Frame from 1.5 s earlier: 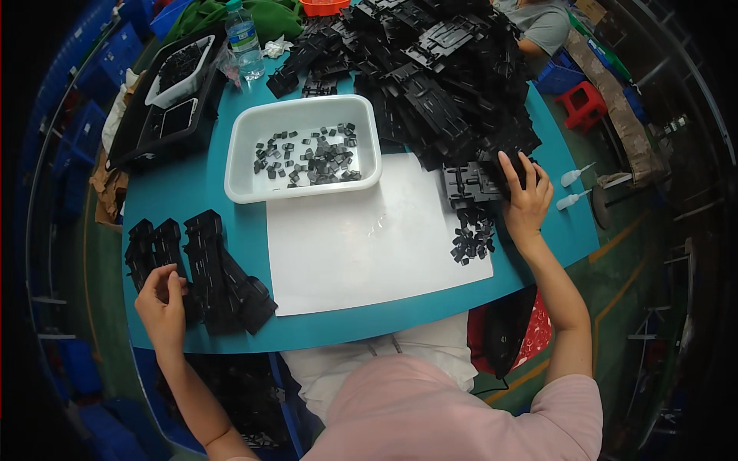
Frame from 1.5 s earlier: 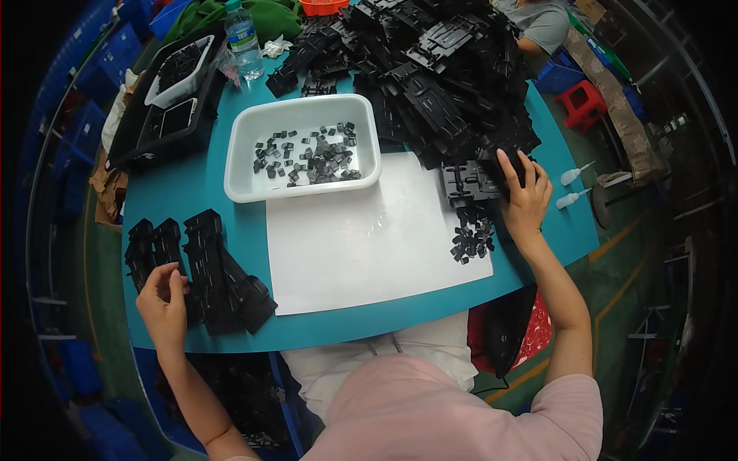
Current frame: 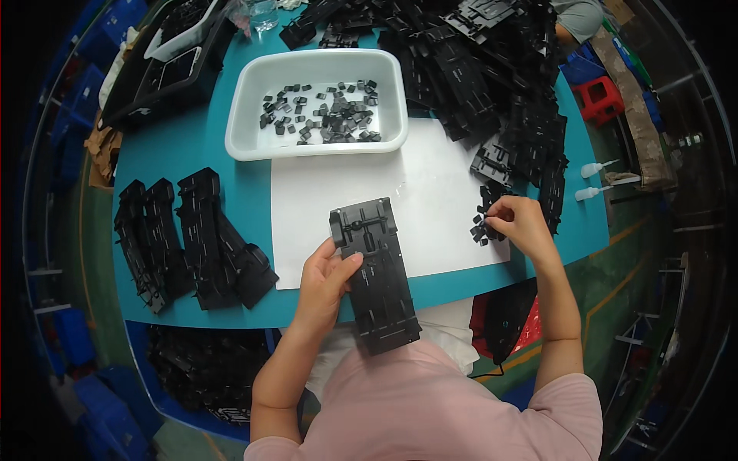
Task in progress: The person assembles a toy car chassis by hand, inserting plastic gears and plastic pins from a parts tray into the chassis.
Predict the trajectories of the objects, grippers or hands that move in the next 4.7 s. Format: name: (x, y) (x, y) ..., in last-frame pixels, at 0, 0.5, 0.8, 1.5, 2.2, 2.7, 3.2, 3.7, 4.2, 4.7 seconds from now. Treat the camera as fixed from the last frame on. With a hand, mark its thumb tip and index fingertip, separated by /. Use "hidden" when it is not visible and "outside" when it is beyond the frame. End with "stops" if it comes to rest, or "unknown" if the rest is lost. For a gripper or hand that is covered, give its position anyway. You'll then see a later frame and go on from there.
small black plastic clip: (485, 218) (477, 210) (421, 195) (403, 190) (409, 214) (402, 234) (407, 191) (409, 192) (397, 234) (396, 239)
right hand: (490, 221)/(493, 217) (480, 216)/(480, 214) (430, 195)/(425, 190) (415, 192)/(410, 187) (417, 212)/(416, 204) (412, 234)/(406, 228) (419, 193)/(418, 188) (424, 195)/(419, 191) (410, 235)/(403, 227) (409, 242)/(403, 235)

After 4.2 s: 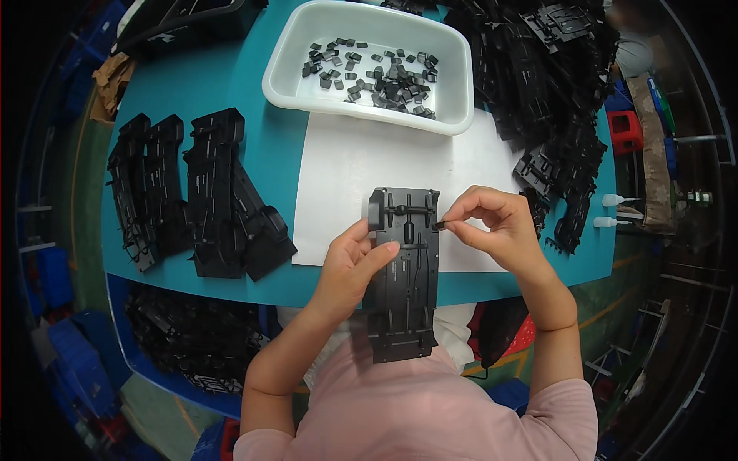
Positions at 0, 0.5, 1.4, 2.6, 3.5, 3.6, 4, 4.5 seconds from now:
small black plastic clip: hidden hidden hidden (513, 211) (477, 185) (466, 180) (453, 179) (451, 176)
right hand: (452, 229)/(447, 218) (450, 235)/(446, 227) (447, 235)/(446, 231) (519, 213)/(521, 208) (487, 192)/(481, 183) (478, 186)/(469, 175) (463, 184)/(462, 178) (459, 181)/(458, 176)

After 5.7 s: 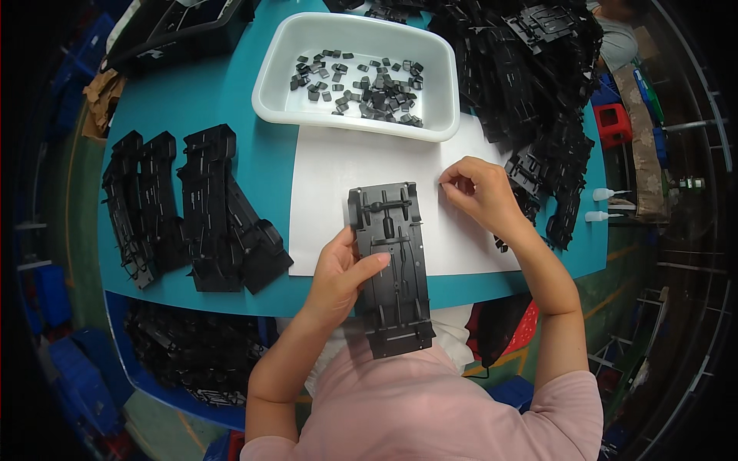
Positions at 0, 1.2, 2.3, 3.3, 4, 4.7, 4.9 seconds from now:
black toy car chassis: (391, 269) (383, 256) (394, 259) (398, 261) (190, 204) (209, 215) (209, 215)
small black plastic clip: (441, 183) (437, 182) (379, 214) (378, 220) hidden hidden hidden
left hand: (386, 255)/(386, 223) (374, 246)/(385, 229) (394, 251)/(402, 238) (398, 252)/(404, 244) (164, 191)/(171, 182) (146, 203)/(136, 184) (172, 228)/(160, 197)
right hand: (449, 187)/(448, 182) (445, 183)/(443, 178) (392, 215)/(387, 210) (392, 221)/(388, 215) (564, 195)/(576, 173) (584, 171)/(593, 150) (599, 175)/(603, 169)

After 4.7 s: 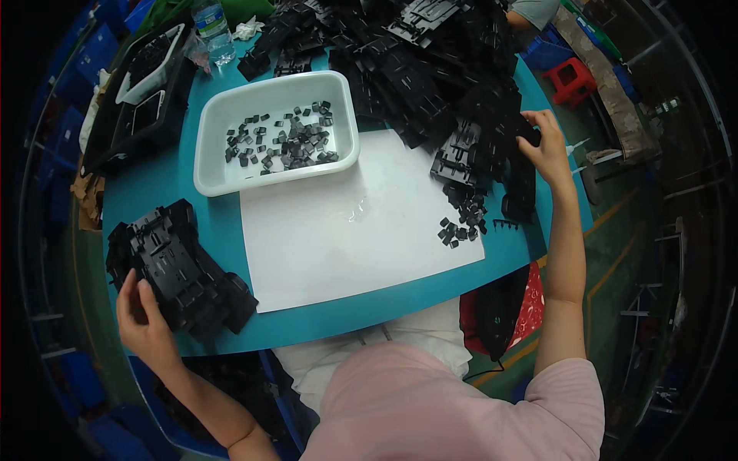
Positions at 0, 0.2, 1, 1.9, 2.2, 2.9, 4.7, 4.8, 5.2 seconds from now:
black toy car chassis: (505, 124) (509, 124) (351, 293) (332, 295) (331, 294) (333, 293) (340, 299) stops
small black plastic clip: hidden hidden (461, 224) (377, 201) (373, 204) (371, 204) (352, 255) stops
left hand: (139, 281)/(130, 268) (157, 295)/(144, 275) (357, 274)/(363, 275) (334, 284)/(340, 268) (334, 283)/(343, 269) (337, 286)/(342, 267) (346, 283)/(345, 272) unknown
right hand: (522, 139)/(524, 114) (533, 137)/(536, 129) (465, 225)/(473, 220) (387, 201)/(382, 196) (384, 205)/(381, 199) (383, 207)/(381, 202) (367, 255)/(361, 249) stops

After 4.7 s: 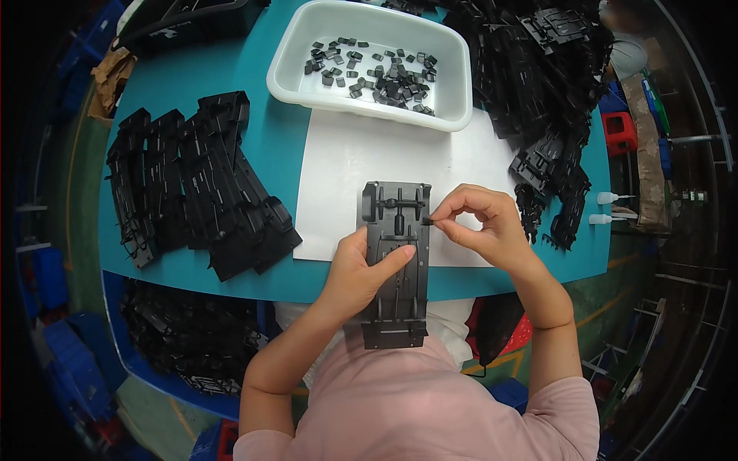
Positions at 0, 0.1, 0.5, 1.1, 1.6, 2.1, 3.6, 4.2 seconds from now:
small black plastic clip: hidden hidden hidden hidden (512, 218) (502, 221) (449, 176) (447, 179)
right hand: (443, 226)/(439, 218) (442, 226)/(438, 218) (442, 229)/(438, 223) (448, 237)/(446, 220) (515, 226)/(517, 215) (505, 223)/(511, 220) (458, 183)/(455, 177) (456, 179)/(453, 174)

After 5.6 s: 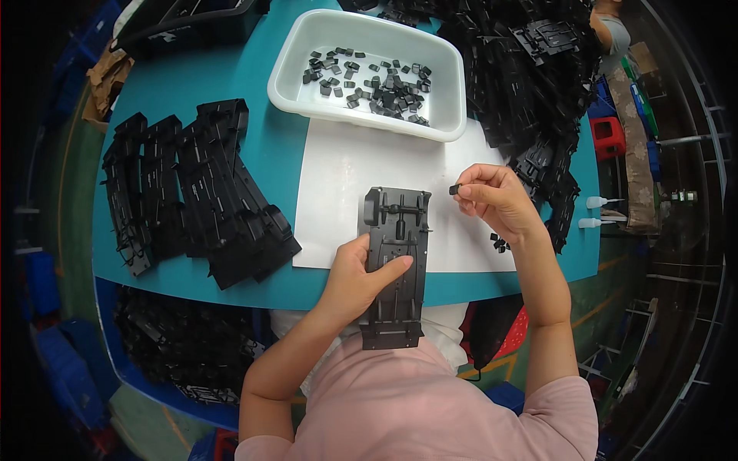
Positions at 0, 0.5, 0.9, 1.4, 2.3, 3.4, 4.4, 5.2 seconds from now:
black toy car chassis: (394, 267) (398, 268) (397, 269) (398, 269) (398, 268) (178, 201) (203, 202) (203, 202)
black toy car chassis: hidden hidden hidden hidden hidden (567, 211) (596, 183) (399, 263)
small black plastic clip: (454, 189) (389, 223) (388, 225) (387, 226) (391, 224) hidden hidden hidden
left hand: (408, 259)/(405, 249) (413, 258)/(411, 247) (414, 258)/(410, 248) (415, 258)/(410, 248) (415, 258)/(410, 250) (170, 172)/(169, 165) (195, 254)/(204, 229) (371, 277)/(411, 234)
right hand: (461, 193)/(457, 186) (403, 227)/(400, 221) (404, 230)/(401, 222) (402, 229)/(399, 223) (403, 229)/(402, 219) (567, 177)/(574, 165) (570, 209)/(609, 181) (505, 247)/(504, 237)

